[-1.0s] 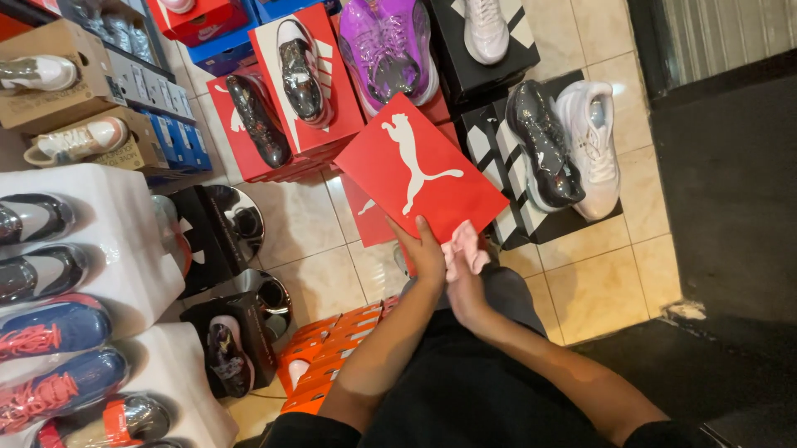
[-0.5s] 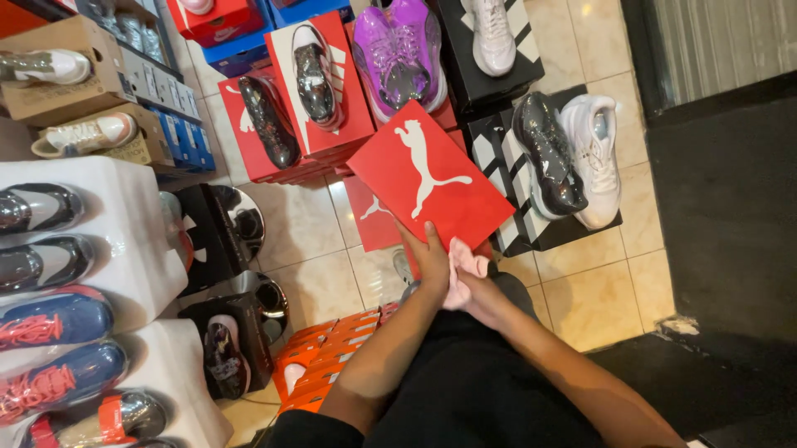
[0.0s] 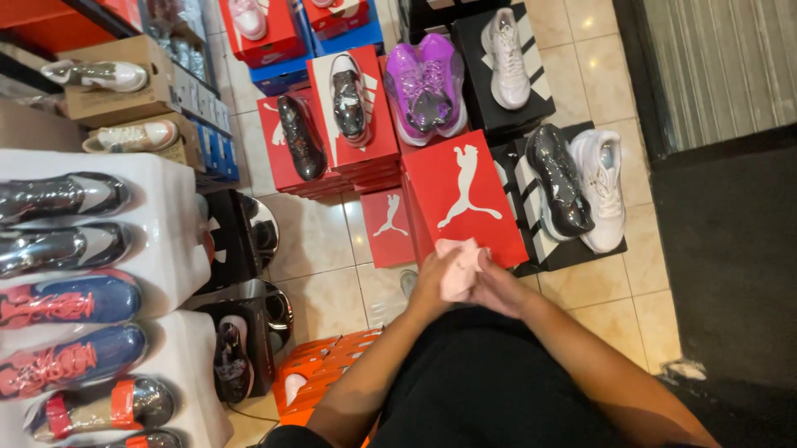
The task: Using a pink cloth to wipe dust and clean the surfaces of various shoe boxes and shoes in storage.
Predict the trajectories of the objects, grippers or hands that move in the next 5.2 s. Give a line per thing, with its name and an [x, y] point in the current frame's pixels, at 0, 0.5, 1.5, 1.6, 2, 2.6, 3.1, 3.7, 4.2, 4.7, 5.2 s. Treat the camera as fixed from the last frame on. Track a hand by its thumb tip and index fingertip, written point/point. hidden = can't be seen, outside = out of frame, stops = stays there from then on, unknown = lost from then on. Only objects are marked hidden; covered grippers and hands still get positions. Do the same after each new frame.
red Puma shoe box with hinged lid: [462, 199] [450, 214] [455, 212] [462, 211] [499, 202] [499, 201] [501, 205] [497, 200] [499, 197] [501, 193] [505, 189]
pink cloth: [458, 266] [400, 220] [441, 231] [463, 201] [539, 211] [531, 212] [531, 221] [517, 214] [532, 226] [540, 207] [530, 219]
left hand: [468, 284]/[457, 246] [400, 209]/[394, 205] [442, 233]/[449, 211] [477, 219]/[472, 195] [575, 220]/[567, 196] [565, 222]/[565, 191] [556, 242]/[563, 223] [536, 238]/[537, 223] [554, 246]/[558, 226] [570, 224]/[571, 202] [562, 239]/[567, 209]
right hand: [475, 249]/[449, 250] [463, 263]/[501, 198] [516, 247]/[518, 203] [521, 274]/[525, 204] [589, 258]/[582, 199] [597, 255]/[580, 203] [600, 255]/[575, 201] [597, 250]/[576, 200] [600, 250]/[576, 197] [599, 248]/[576, 197] [582, 242]/[567, 179]

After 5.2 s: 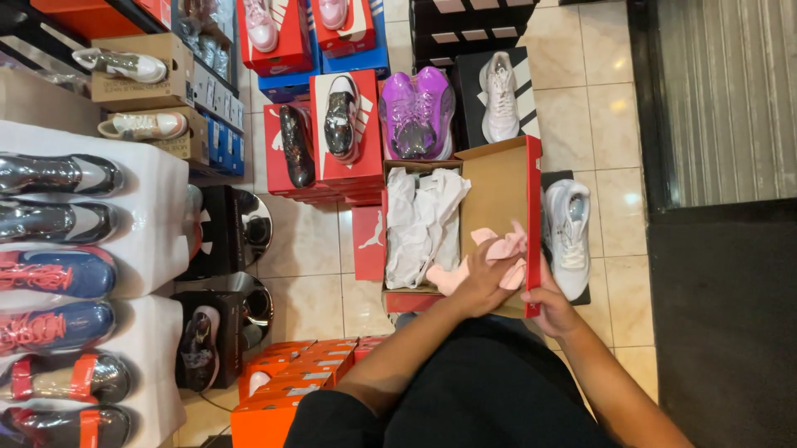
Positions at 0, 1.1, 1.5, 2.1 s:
red Puma shoe box with hinged lid: [461, 228] [413, 226] [419, 227] [417, 233]
pink cloth: [486, 259] [365, 306] [369, 329] [413, 322]
left hand: [513, 284]/[522, 254] [377, 313]/[375, 302] [390, 310]/[380, 296] [397, 281]/[397, 281]
right hand: [523, 291]/[523, 227] [385, 282]/[410, 231] [415, 198]/[424, 169] [423, 205]/[426, 179]

